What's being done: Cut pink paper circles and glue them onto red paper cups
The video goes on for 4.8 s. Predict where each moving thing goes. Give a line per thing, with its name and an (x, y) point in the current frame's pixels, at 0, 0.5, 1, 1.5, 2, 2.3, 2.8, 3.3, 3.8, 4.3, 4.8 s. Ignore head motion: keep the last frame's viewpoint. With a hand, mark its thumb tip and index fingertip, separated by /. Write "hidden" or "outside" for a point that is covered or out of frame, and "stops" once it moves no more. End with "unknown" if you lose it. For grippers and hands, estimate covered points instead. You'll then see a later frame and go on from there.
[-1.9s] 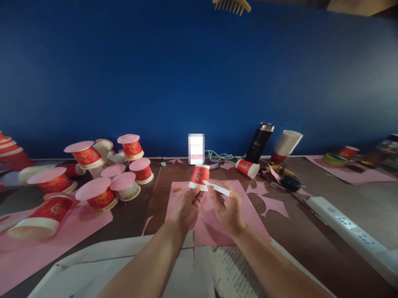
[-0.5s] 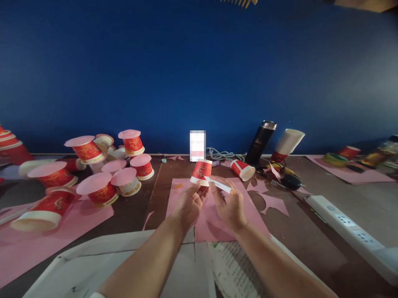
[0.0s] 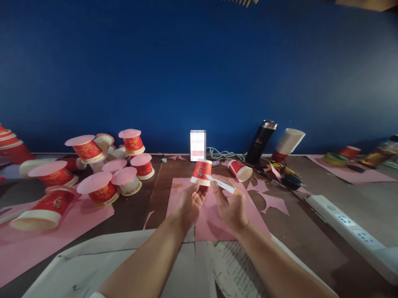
right hand: (215, 184)/(211, 177) (213, 184)/(209, 178) (212, 185)/(209, 179) (212, 185)/(208, 180) (211, 186)/(207, 180) (210, 186)/(207, 181) (208, 187)/(205, 182) (209, 188)/(205, 183) (213, 185)/(209, 179) stops

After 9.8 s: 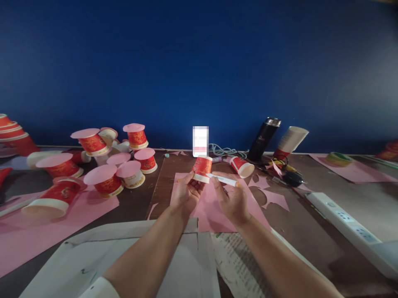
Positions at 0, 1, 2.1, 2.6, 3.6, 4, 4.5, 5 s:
left hand: (194, 172)/(194, 170) (193, 172)/(194, 171) (197, 174)/(200, 172) (200, 174)/(202, 172) (200, 174)/(201, 173) stops

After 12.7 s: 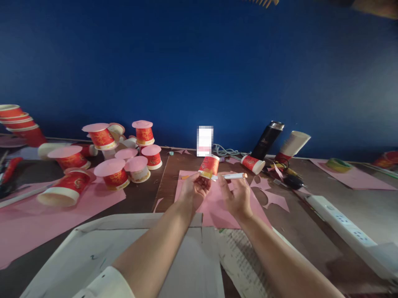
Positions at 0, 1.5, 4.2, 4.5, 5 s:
left hand: (201, 173)/(200, 173) (204, 173)/(203, 172) (221, 179)/(221, 177) (216, 174)/(217, 176) (214, 175)/(213, 174)
right hand: (221, 177)/(218, 176) (218, 178)/(214, 174) (219, 175)/(222, 175) (219, 174)/(222, 173) (228, 171)/(230, 170)

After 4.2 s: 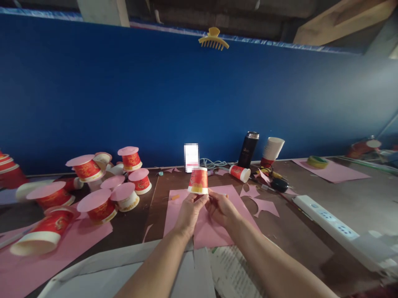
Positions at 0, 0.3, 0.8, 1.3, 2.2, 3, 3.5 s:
white marker with orange end: (219, 195) (216, 194) (222, 191) (219, 199) (215, 198) (214, 198) (227, 187)
left hand: (207, 195)/(208, 192) (201, 190)/(204, 192) (200, 192)/(201, 190) (199, 195)/(199, 202) (199, 198)/(200, 201) (200, 198)/(201, 202) (198, 193)/(196, 193)
right hand: (206, 190)/(209, 190) (206, 190)/(209, 188) (213, 186)/(217, 183) (210, 194)/(205, 185) (206, 195)/(201, 189) (204, 195)/(200, 189) (220, 180)/(221, 177)

